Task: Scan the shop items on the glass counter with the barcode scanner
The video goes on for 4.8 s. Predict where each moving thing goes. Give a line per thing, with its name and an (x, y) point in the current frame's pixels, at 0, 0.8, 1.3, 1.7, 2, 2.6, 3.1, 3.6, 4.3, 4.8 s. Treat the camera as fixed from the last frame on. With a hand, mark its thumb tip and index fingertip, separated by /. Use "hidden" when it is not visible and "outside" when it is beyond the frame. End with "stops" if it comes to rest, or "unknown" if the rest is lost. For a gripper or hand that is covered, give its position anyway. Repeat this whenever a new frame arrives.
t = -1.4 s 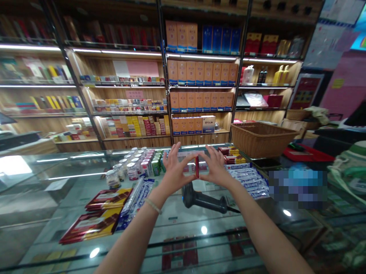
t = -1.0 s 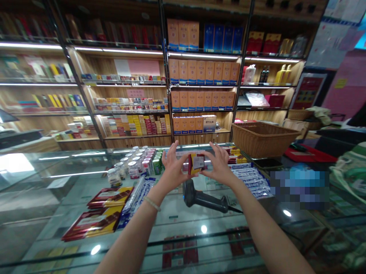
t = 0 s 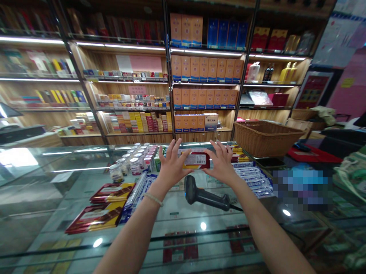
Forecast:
left hand: (192, 170)/(191, 151) (187, 166)/(184, 151) stops
right hand: (203, 167)/(205, 152) (198, 185)/(198, 166) (197, 203)/(200, 190) (198, 199)/(199, 191) (203, 196)/(204, 185) (202, 194)/(204, 186) (203, 194)/(204, 185) (199, 198)/(202, 190) (199, 204)/(199, 190) (204, 179)/(202, 168)

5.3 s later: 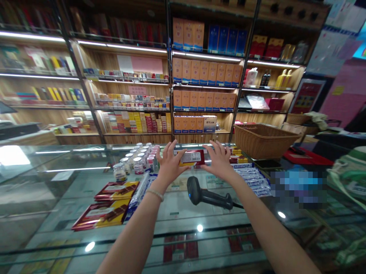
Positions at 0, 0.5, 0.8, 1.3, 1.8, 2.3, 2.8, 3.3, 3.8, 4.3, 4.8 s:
red and yellow chocolate bar: (191, 158) (192, 158) (194, 158) (196, 158) (195, 160) (196, 161) (195, 158) (197, 158) (199, 157) stops
left hand: (188, 166)/(185, 151) (189, 167)/(187, 153) (190, 167)/(187, 150) (194, 164)/(190, 154) (198, 165)/(195, 163) (195, 163)/(194, 167) (186, 155)/(186, 158) (188, 155)/(185, 156) (191, 166)/(185, 147) (186, 164)/(184, 150) (188, 164)/(185, 150)
right hand: (203, 164)/(204, 147) (201, 166)/(203, 151) (202, 166)/(205, 151) (201, 165)/(206, 151) (199, 167)/(201, 153) (195, 169)/(196, 155) (201, 168)/(206, 150) (204, 164)/(208, 151) (207, 163)/(209, 151) (206, 164)/(208, 150) (208, 159)/(212, 144)

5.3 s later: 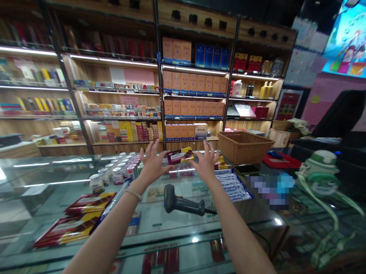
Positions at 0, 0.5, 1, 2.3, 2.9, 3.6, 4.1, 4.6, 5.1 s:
red and yellow chocolate bar: (180, 156) (195, 147) (209, 148) (216, 156) stops
left hand: (172, 164)/(167, 154) (188, 156)/(183, 147) (205, 155)/(198, 147) (215, 163)/(209, 155) (214, 165)/(209, 160) (214, 164)/(206, 153) (216, 163)/(207, 151) (214, 162)/(206, 150) (205, 155)/(198, 144)
right hand: (191, 159)/(193, 155) (208, 149)/(207, 146) (222, 150)/(222, 146) (227, 161)/(227, 159) (224, 162)/(226, 163) (223, 162)/(226, 161) (223, 162)/(227, 158) (221, 163)/(224, 155) (218, 158)/(220, 151)

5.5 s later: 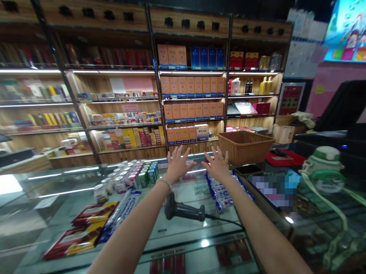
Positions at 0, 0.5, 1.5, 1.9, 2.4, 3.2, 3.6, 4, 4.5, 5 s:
blue and white candy stick pack: hidden hidden (131, 216) (131, 216) (131, 216) (146, 211) (151, 209) (152, 209) (150, 204) (161, 184)
left hand: (194, 161)/(189, 149) (175, 168)/(173, 156) (120, 197)/(120, 183) (112, 211)/(112, 196) (121, 228)/(120, 212) (133, 230)/(138, 222) (134, 224)/(143, 215) (139, 221)/(138, 217) (137, 215)/(136, 214) (150, 194)/(149, 189)
right hand: (203, 162)/(205, 153) (186, 168)/(188, 158) (151, 193)/(156, 179) (135, 202)/(140, 187) (139, 207)/(135, 196) (154, 206)/(147, 198) (159, 205)/(154, 197) (161, 209)/(158, 201) (159, 202)/(158, 198) (170, 184)/(170, 180)

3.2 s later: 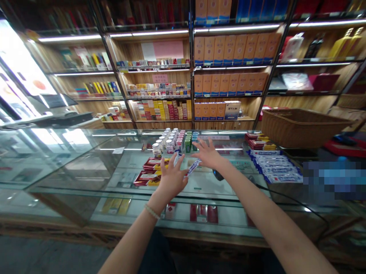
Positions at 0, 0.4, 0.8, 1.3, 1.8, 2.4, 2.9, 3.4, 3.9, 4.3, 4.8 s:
blue and white candy stick pack: (193, 167) (197, 166) (196, 166) (195, 163) (206, 148) (219, 142) (218, 143) (218, 144) (218, 144) (217, 146) (217, 143)
left hand: (186, 178)/(189, 173) (185, 173)/(191, 169) (189, 172)/(187, 170) (187, 168)/(186, 167) (197, 153)/(196, 150) (209, 144)/(209, 141) (209, 145)/(209, 141) (210, 147)/(208, 147) (210, 147)/(210, 139) (210, 148)/(211, 143) (207, 146)/(208, 141)
right hand: (198, 164)/(192, 157) (203, 164)/(198, 158) (204, 168)/(200, 162) (202, 162)/(201, 159) (215, 149)/(214, 145) (227, 144)/(227, 139) (227, 145)/(227, 142) (226, 144)/(226, 143) (227, 144)/(225, 145) (226, 144)/(224, 146) (225, 145)/(223, 138)

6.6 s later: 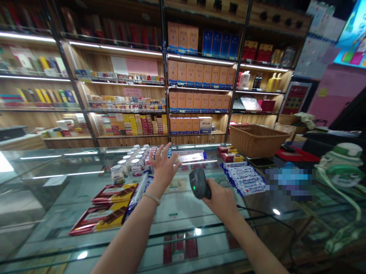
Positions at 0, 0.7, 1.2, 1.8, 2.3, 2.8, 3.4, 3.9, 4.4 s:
left hand: (179, 163)/(178, 158) (180, 163)/(178, 158) (180, 163)/(179, 158) (180, 164)/(179, 158) (180, 164)/(179, 159) (182, 165)/(182, 160) (185, 163)/(184, 162) (185, 164)/(185, 155) (184, 163)/(183, 159)
right hand: (205, 195)/(205, 188) (205, 191)/(205, 185) (200, 195)/(204, 188) (199, 205)/(202, 184) (199, 164)/(197, 152) (200, 165)/(199, 158) (201, 162)/(201, 160) stops

